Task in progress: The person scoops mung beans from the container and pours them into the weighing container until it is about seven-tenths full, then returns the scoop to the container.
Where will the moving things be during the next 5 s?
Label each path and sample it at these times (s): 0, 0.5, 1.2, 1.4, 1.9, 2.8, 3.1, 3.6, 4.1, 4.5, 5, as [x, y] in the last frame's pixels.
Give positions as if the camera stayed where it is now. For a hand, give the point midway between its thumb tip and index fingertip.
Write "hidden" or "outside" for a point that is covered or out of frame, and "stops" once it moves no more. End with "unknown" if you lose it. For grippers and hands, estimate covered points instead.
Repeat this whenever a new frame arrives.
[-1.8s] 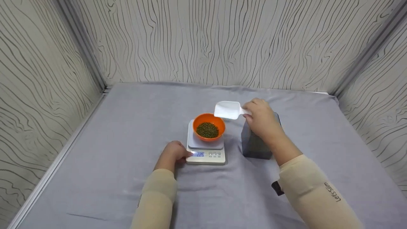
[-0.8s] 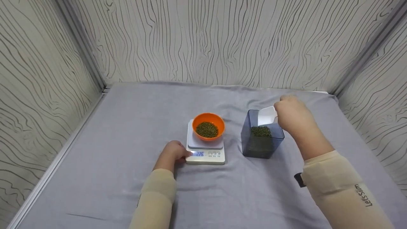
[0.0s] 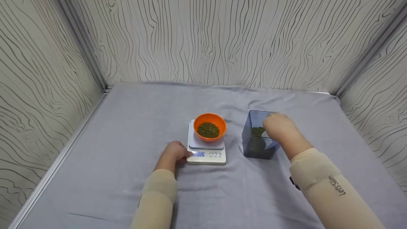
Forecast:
white plastic scoop: [266, 135] [266, 135] [262, 131] [264, 129] [269, 128] [273, 125] [273, 122] [255, 113] [231, 117] [226, 120] [220, 120]
right hand: [276, 134] [279, 135] [276, 136] [280, 135] [286, 135] [290, 135] [290, 132] [273, 123] [249, 124] [242, 127] [237, 123]

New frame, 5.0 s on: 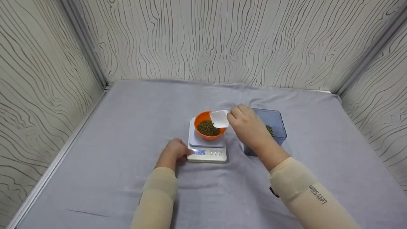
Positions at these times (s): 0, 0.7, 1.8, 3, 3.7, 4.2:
white plastic scoop: [221, 118] [222, 118] [266, 108] [266, 131] [262, 134] [260, 133]
right hand: [238, 121] [239, 123] [284, 119] [283, 135] [275, 137] [272, 137]

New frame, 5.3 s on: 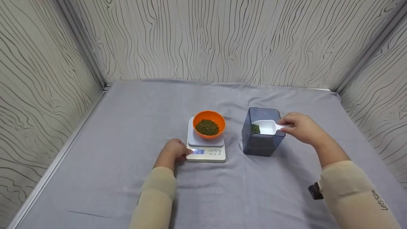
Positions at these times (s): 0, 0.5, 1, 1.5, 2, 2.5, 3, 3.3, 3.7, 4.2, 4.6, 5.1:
white plastic scoop: [266, 127] [270, 126] [273, 123] [272, 119] [259, 111] [240, 112] [230, 114] [227, 115] [221, 116] [223, 118] [224, 116] [234, 105]
right hand: [283, 134] [288, 134] [290, 133] [288, 130] [277, 121] [258, 119] [246, 119] [243, 119] [238, 118] [239, 121] [241, 123] [252, 117]

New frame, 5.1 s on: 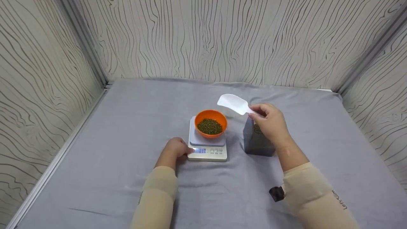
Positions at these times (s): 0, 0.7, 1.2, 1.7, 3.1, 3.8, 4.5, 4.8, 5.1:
white plastic scoop: [236, 105] [258, 100] [277, 111] [270, 125] [262, 126] [266, 123] [270, 124] [273, 122] [274, 120]
right hand: [254, 117] [277, 113] [296, 121] [287, 130] [274, 130] [281, 129] [289, 131] [291, 131] [292, 131]

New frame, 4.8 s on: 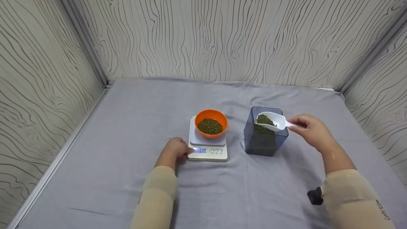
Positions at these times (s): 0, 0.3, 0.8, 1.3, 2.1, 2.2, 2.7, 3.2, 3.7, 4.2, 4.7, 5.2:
white plastic scoop: [273, 122] [275, 120] [274, 117] [265, 111] [234, 116] [232, 117] [225, 119] [222, 118] [228, 113] [244, 106] [266, 109] [274, 117]
right hand: [292, 131] [293, 131] [292, 129] [283, 122] [252, 123] [249, 124] [242, 122] [239, 121] [245, 120] [264, 116] [286, 117] [294, 124]

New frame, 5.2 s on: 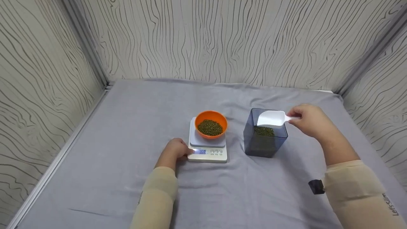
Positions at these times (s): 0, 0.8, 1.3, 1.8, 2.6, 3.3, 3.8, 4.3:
white plastic scoop: [273, 118] [269, 134] [262, 134] [261, 133] [261, 131] [267, 129] [271, 127] [273, 126]
right hand: [293, 125] [284, 136] [276, 137] [274, 138] [274, 136] [283, 134] [288, 135] [291, 135]

